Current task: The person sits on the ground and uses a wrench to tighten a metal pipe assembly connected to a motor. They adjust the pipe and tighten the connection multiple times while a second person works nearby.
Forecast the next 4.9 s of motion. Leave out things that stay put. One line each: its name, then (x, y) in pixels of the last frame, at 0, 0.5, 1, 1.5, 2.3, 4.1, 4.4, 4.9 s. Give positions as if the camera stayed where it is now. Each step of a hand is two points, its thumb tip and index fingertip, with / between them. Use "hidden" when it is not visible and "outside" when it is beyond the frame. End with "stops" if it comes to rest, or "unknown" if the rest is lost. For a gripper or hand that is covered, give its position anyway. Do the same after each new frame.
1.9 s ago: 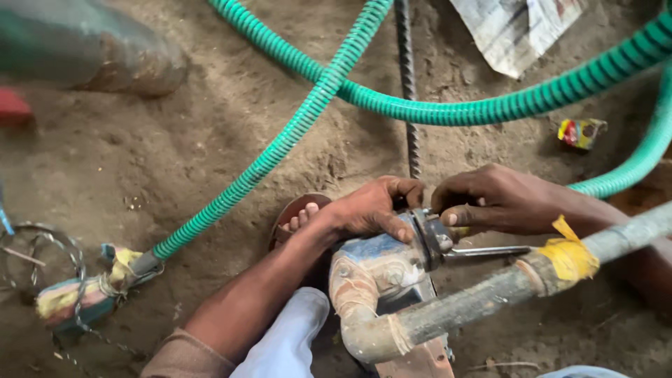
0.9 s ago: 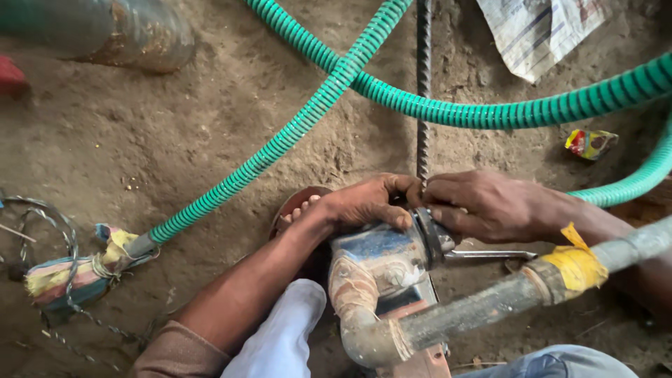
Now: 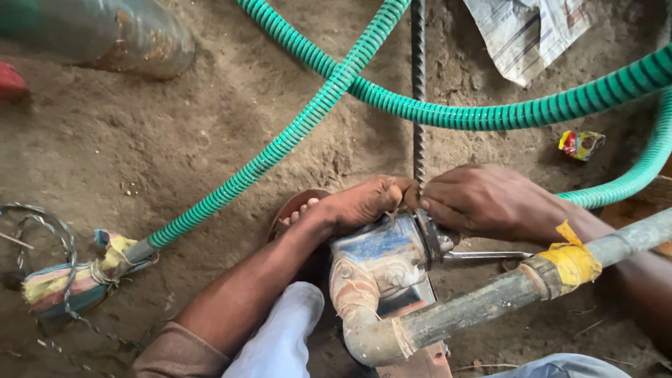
pump motor with metal pipe assembly: (386, 289) (385, 300) (380, 291) (377, 309) (389, 316) hidden (374, 309) (387, 317)
green ribbed hose: (457, 118) (462, 115) (462, 116) (455, 127) (460, 127) (480, 113) (414, 126) (414, 126)
left hand: (393, 198)/(412, 214) (422, 197)/(416, 215) (425, 187)/(401, 207) outside/(422, 262) (412, 260)/(417, 260) (471, 216)/(471, 209) (453, 247)/(450, 233) outside/(452, 335)
right hand: (435, 211)/(447, 203) (550, 204)/(508, 211) (543, 160)/(516, 200) (572, 197)/(543, 236) (595, 203)/(560, 242) (505, 176)/(477, 190) (536, 249)/(511, 258) (501, 294)/(502, 275)

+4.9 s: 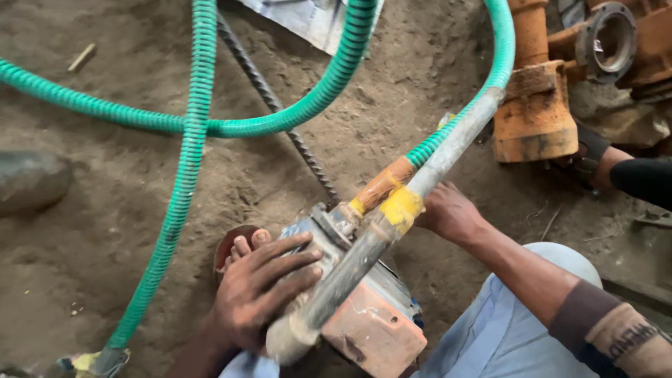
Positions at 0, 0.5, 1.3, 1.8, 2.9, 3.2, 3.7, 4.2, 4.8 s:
pump motor with metal pipe assembly: (344, 289) (337, 276) (328, 271) (328, 271) (359, 251) (359, 255) (387, 287) (377, 258) (366, 248)
silver ring wrench: hidden (601, 270) (455, 244) (440, 271) (413, 240) (424, 241) (445, 245) (466, 249) (438, 267)
left hand: (307, 316)/(309, 266) (319, 291)/(315, 237) outside/(313, 244) outside (430, 195)/(407, 182) (420, 203)/(398, 184) (553, 282)/(499, 227) (434, 290)/(354, 311) (420, 278)/(350, 310)
right hand: (416, 220)/(410, 203) (542, 223)/(526, 205) (424, 226)/(437, 220) (429, 254)/(419, 249) (407, 235)/(408, 246) (420, 220)/(422, 231) (414, 247)/(410, 240) (429, 225)/(419, 229) (415, 248)/(412, 243)

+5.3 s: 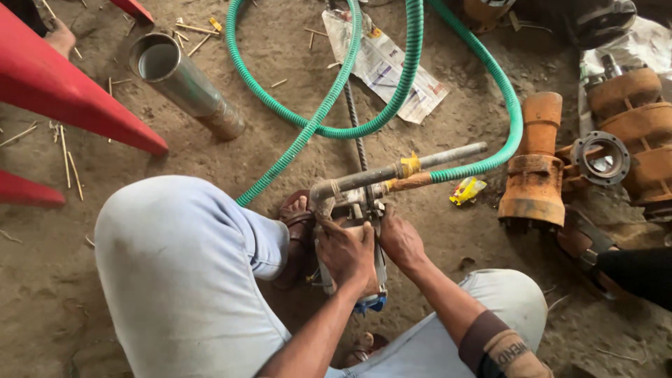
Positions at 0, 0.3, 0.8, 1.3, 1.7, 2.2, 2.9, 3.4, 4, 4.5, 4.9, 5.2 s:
pump motor with metal pipe assembly: (352, 220) (352, 219) (349, 218) (348, 218) (346, 217) (345, 214) (327, 214) (309, 216) (275, 222) (275, 196) (272, 186) (268, 191)
silver ring wrench: (382, 236) (385, 237) (405, 249) (394, 230) (388, 232) (391, 234) (344, 244) (314, 223) (281, 200) (282, 185) (272, 174) (267, 195)
left hand: (369, 225)/(317, 215) (370, 226)/(317, 215) (373, 226)/(318, 214) (370, 225)/(318, 215) (367, 226)/(315, 214) (367, 226)/(317, 217) (339, 225)/(285, 213) (316, 221)/(264, 207) (252, 168)/(235, 155) (259, 135)/(252, 114) (254, 125)/(257, 113) (246, 130)/(246, 119)
right hand: (382, 225)/(388, 218) (390, 224)/(392, 214) (387, 222)/(382, 227) (382, 205)/(378, 211) (377, 200)/(372, 209) (376, 199)/(373, 215) (337, 188)/(333, 199) (302, 171)/(306, 184) (273, 165)/(277, 179) (289, 151)/(282, 160) (280, 147)/(277, 154) (276, 160)/(279, 158)

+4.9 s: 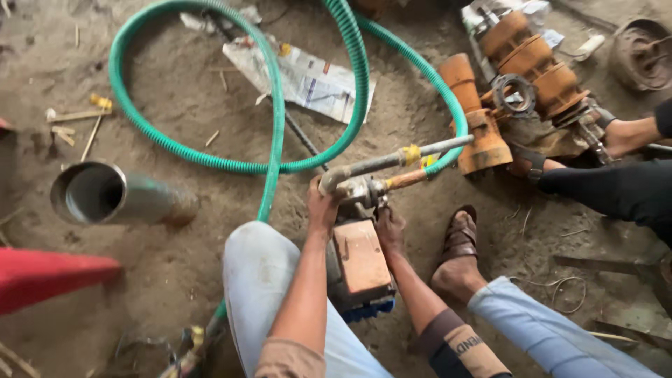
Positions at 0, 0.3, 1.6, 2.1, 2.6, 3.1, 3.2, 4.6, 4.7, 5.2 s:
pump motor with metal pipe assembly: (357, 233) (350, 243) (382, 277) (385, 274) (388, 266) (393, 260) (395, 260) (391, 255) stops
silver ring wrench: (384, 226) (385, 245) (420, 277) (420, 281) (406, 259) (411, 244) (410, 244) (407, 247) (405, 245) (419, 248)
left hand: (343, 189)/(332, 176) (336, 198)/(322, 186) (370, 239)/(353, 219) (376, 228)/(350, 211) (374, 222)/(345, 219) (378, 214)/(346, 210) (380, 211)/(350, 211) (376, 211)/(349, 208) stops
right hand: (381, 198)/(374, 205) (379, 211)/(373, 208) (406, 242)/(404, 241) (407, 239)/(404, 245) (397, 249)/(399, 244) (406, 228)/(410, 225) (403, 229)/(409, 225) (405, 232)/(408, 225) (404, 232)/(408, 226) (412, 233)/(411, 226)

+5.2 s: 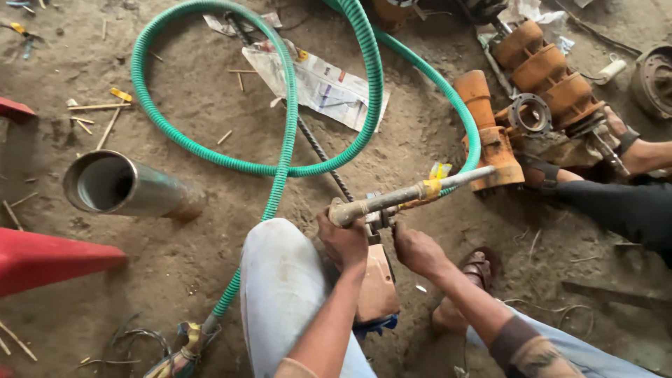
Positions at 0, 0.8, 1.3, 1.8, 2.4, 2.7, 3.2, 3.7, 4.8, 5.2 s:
pump motor with metal pipe assembly: (372, 257) (375, 260) (377, 259) (377, 260) (378, 259) (378, 259) (380, 258) (379, 258) (349, 273) (355, 271)
silver ring wrench: (405, 257) (404, 262) (395, 255) (399, 255) (406, 264) (403, 260) (422, 259) (404, 253) outside outside
left hand: (358, 212)/(334, 206) (361, 213)/(335, 211) (363, 213)/(336, 211) (363, 213)/(338, 211) (362, 211)/(339, 211) (363, 211)/(338, 211) (364, 211)/(340, 207) (362, 210)/(337, 208) (332, 224)/(310, 215) (335, 222)/(315, 210)
right hand: (399, 241)/(400, 234) (392, 237)/(396, 233) (393, 239)/(396, 230) (392, 240)/(395, 230) (393, 239)/(396, 231) (392, 240)/(395, 233) (411, 233)/(409, 226) (392, 235)/(392, 227) outside outside

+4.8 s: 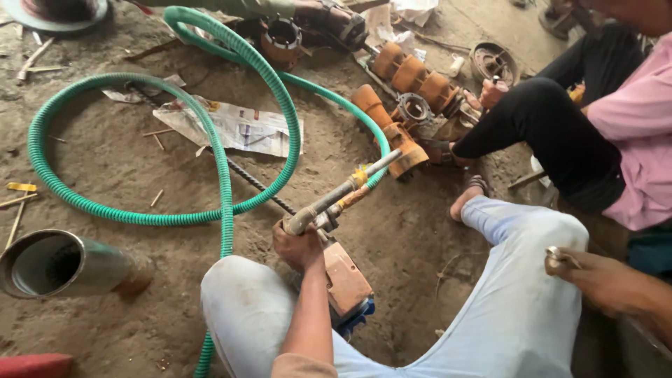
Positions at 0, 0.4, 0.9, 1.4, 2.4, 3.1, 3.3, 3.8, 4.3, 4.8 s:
pump motor with metal pipe assembly: (334, 257) (338, 253) (341, 250) (351, 236) (346, 235) (352, 235) stops
silver ring wrench: (604, 299) (625, 308) (577, 159) (378, 221) (361, 228) (371, 226) (371, 235) (366, 231) (386, 234) (400, 221)
left hand: (306, 221)/(284, 220) (308, 219)/(288, 214) (312, 220)/(290, 217) (322, 207)/(304, 205) (317, 203)/(301, 200) (321, 206)/(306, 202) stops
right hand: (549, 265)/(553, 270) (562, 270)/(581, 289) (544, 227)/(539, 223) (374, 216)/(378, 214) (356, 218)/(354, 209) (363, 221)/(359, 211) (359, 221)/(354, 212) (360, 223)/(358, 208) (370, 216)/(365, 212) (368, 219)/(367, 222)

